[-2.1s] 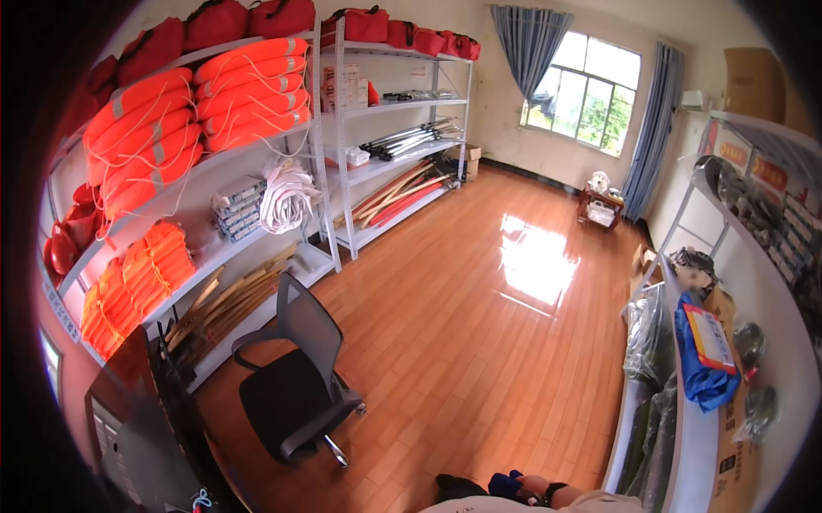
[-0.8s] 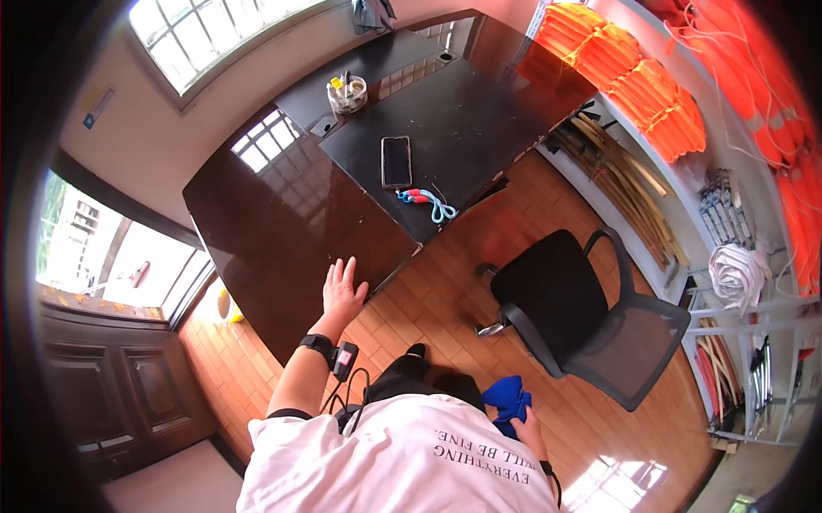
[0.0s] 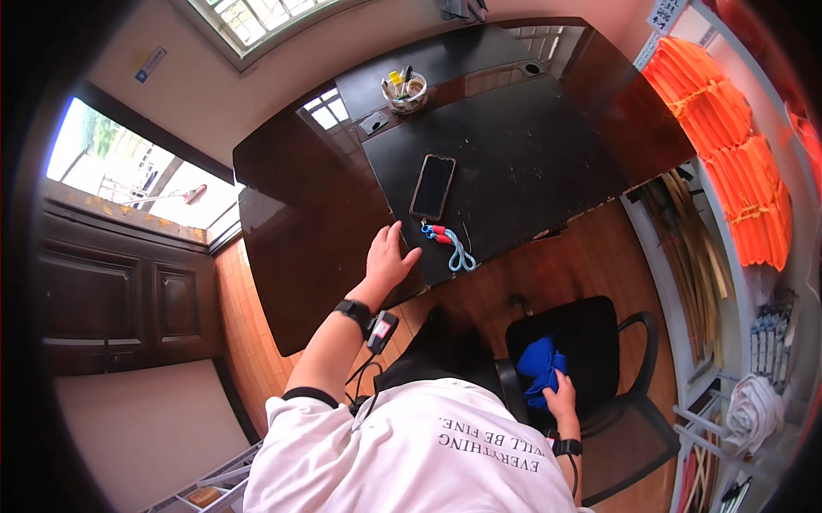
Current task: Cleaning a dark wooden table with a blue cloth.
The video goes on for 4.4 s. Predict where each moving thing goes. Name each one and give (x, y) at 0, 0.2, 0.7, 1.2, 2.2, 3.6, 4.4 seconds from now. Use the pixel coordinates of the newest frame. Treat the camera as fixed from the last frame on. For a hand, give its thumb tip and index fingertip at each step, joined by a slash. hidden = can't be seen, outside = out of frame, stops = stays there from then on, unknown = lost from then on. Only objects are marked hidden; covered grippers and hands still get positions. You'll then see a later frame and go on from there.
blue cloth: (541, 367) (537, 385) (542, 378) (477, 267) (490, 221) (483, 215) (470, 241)
black smartphone with red and blue lanyard: (433, 187) (433, 187) (429, 186) (308, 234) (304, 240) stops
left hand: (416, 251)/(396, 222) (440, 222)/(417, 187) (434, 218)/(421, 182) (327, 253)/(299, 241) (326, 262)/(300, 249) (359, 315)/(330, 310) (377, 327)/(341, 302)
right hand: (544, 389)/(553, 368) (540, 406)/(550, 386) (549, 398)/(558, 376) (498, 305)/(484, 273) (479, 246)/(466, 216) (497, 242)/(473, 233) (488, 263)/(459, 252)

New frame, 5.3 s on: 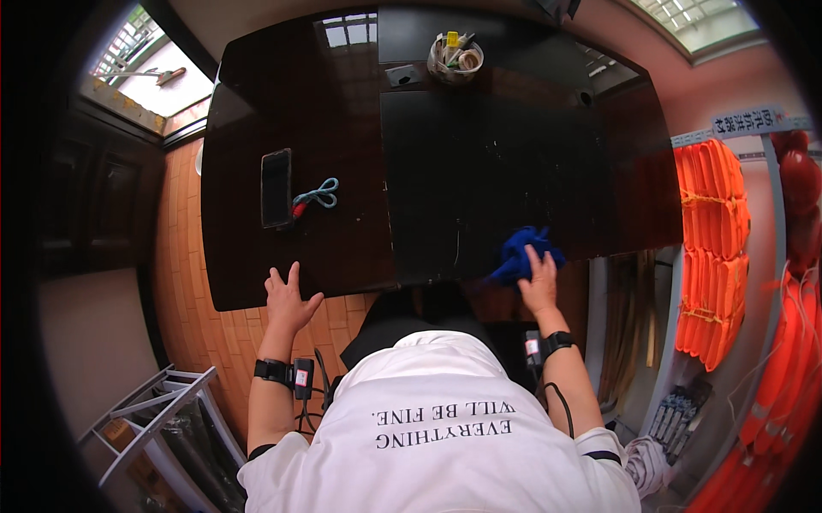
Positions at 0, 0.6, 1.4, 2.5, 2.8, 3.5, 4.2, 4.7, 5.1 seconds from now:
blue cloth: (527, 254) (534, 253) (604, 197) (580, 143) (542, 154) (576, 178) (570, 202) (519, 194) (531, 194)
left hand: (319, 298)/(294, 261) (316, 293)/(290, 259) (403, 273)/(371, 251) (422, 279)/(381, 256) (424, 278)/(383, 255) (425, 264)/(383, 246) (415, 239)/(392, 225) (501, 224)/(510, 179) (516, 227)/(543, 197)
right hand: (520, 279)/(527, 245) (520, 271)/(534, 241) (597, 206)/(610, 186) (575, 150)/(580, 126) (542, 180)/(527, 154) (571, 198)/(567, 169) (571, 233)/(575, 199) (556, 211)/(542, 190) (576, 261)/(580, 233)

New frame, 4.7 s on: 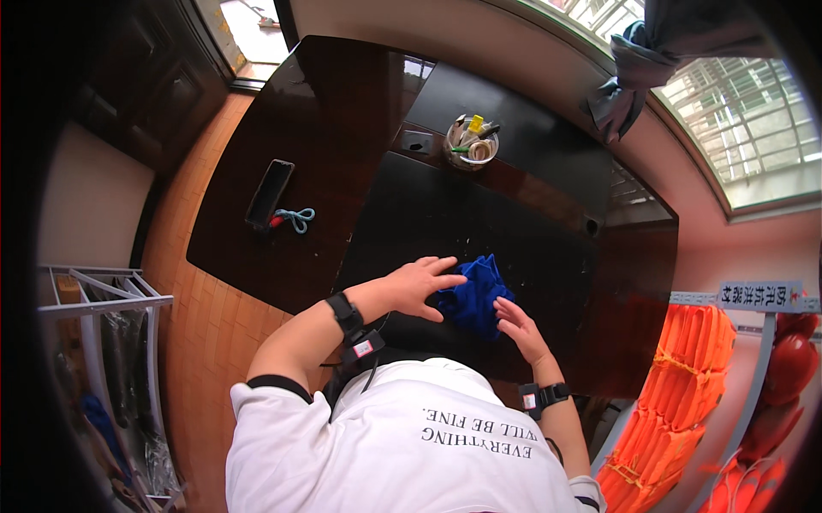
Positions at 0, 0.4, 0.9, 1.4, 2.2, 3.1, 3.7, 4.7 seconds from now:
blue cloth: (473, 295) (486, 300) (437, 249) (387, 188) (457, 237) (371, 192) (441, 260) (428, 260)
left hand: (436, 316)/(464, 278) (457, 323)/(496, 306) (428, 241)/(431, 220) (399, 189)/(384, 160) (469, 243)/(475, 211) (373, 189)/(363, 164) (435, 278)/(450, 249) (424, 270)/(433, 244)
right hand: (500, 325)/(498, 300) (511, 377)/(527, 353) (511, 381)/(528, 354) (508, 383)/(526, 356) unknown

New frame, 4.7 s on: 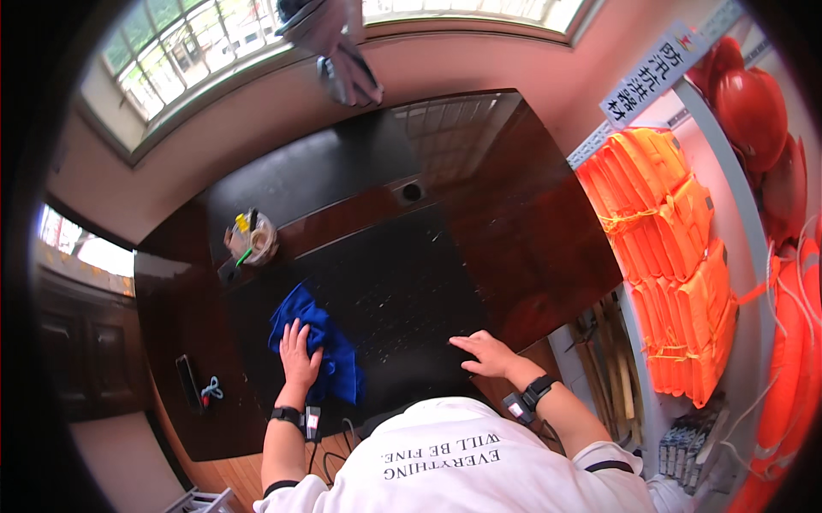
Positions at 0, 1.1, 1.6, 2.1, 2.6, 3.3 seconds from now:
blue cloth: (315, 341) (449, 321) (441, 325) (476, 245) (566, 278) (532, 309)
left hand: (319, 351)/(306, 327) (424, 317)/(413, 294) (358, 388)/(327, 373) (365, 394)/(330, 374) (364, 390)/(332, 369) (365, 375)/(341, 359)
right hand: (466, 365)/(452, 338) (520, 332)/(522, 297) (453, 373)/(423, 353) (463, 263)/(455, 237) (558, 273)/(570, 254) (511, 329)/(514, 300)

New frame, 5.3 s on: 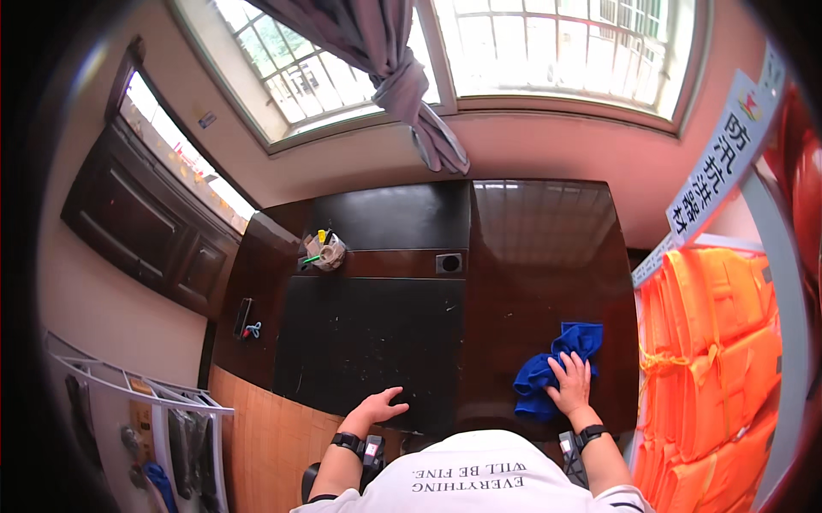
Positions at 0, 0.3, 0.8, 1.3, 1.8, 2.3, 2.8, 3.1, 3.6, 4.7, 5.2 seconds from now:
blue cloth: (556, 368) (580, 374) (589, 382) (593, 340) (595, 276) (598, 244) (598, 228) (598, 211) (503, 203) (550, 256) (590, 232)
left hand: (407, 406)/(398, 387) (414, 378)/(405, 359) (453, 315)/(431, 298) (452, 322)/(430, 303) (450, 326)/(428, 306) (447, 330)/(425, 310) (441, 334)/(421, 312) (443, 336)/(422, 314) (452, 331)/(430, 310) (451, 323)/(430, 302) (451, 323)/(430, 302)
right hand: (547, 388)/(550, 359) (573, 391)/(579, 363) (564, 400)/(586, 369) (572, 347)/(589, 324) (580, 279)/(594, 254) (589, 242)/(602, 220) (591, 220)/(605, 202) (592, 202)/(605, 187) (484, 209)/(483, 186) (541, 268)/(540, 240) (579, 230)/(587, 208)

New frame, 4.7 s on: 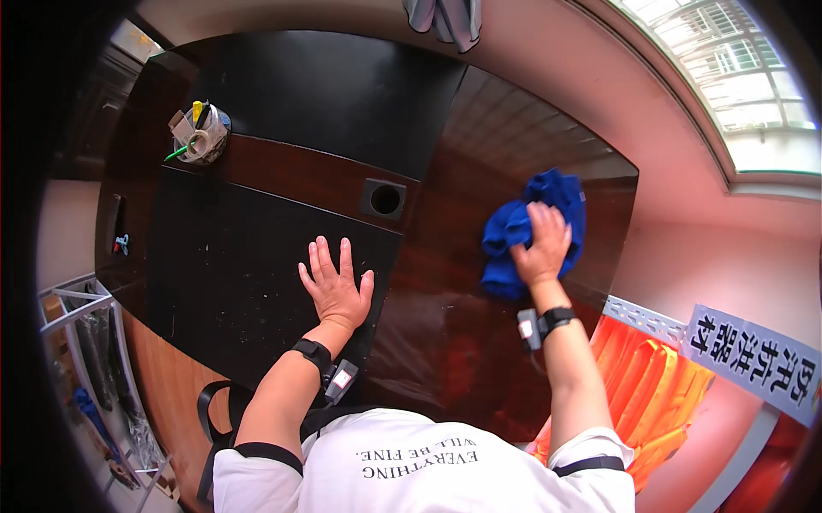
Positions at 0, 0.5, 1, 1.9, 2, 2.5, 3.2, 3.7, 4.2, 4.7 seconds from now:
blue cloth: (533, 232) (588, 216) (533, 337) (350, 300) (349, 329) (359, 277) (390, 282) (340, 337) (454, 363) (432, 362)
left hand: (365, 273)/(342, 239) (365, 274)/(342, 239) (375, 263)/(350, 230) (246, 347)/(227, 326) (248, 344)/(229, 325) unknown
right hand: (512, 239)/(530, 205) (577, 204)/(601, 188) (510, 332)/(541, 314) (336, 343)/(312, 313) (350, 380)/(318, 356) (357, 296)/(335, 255) (386, 304)/(372, 264) (371, 387)/(334, 363) (446, 361)/(458, 334) (451, 362)/(462, 325)

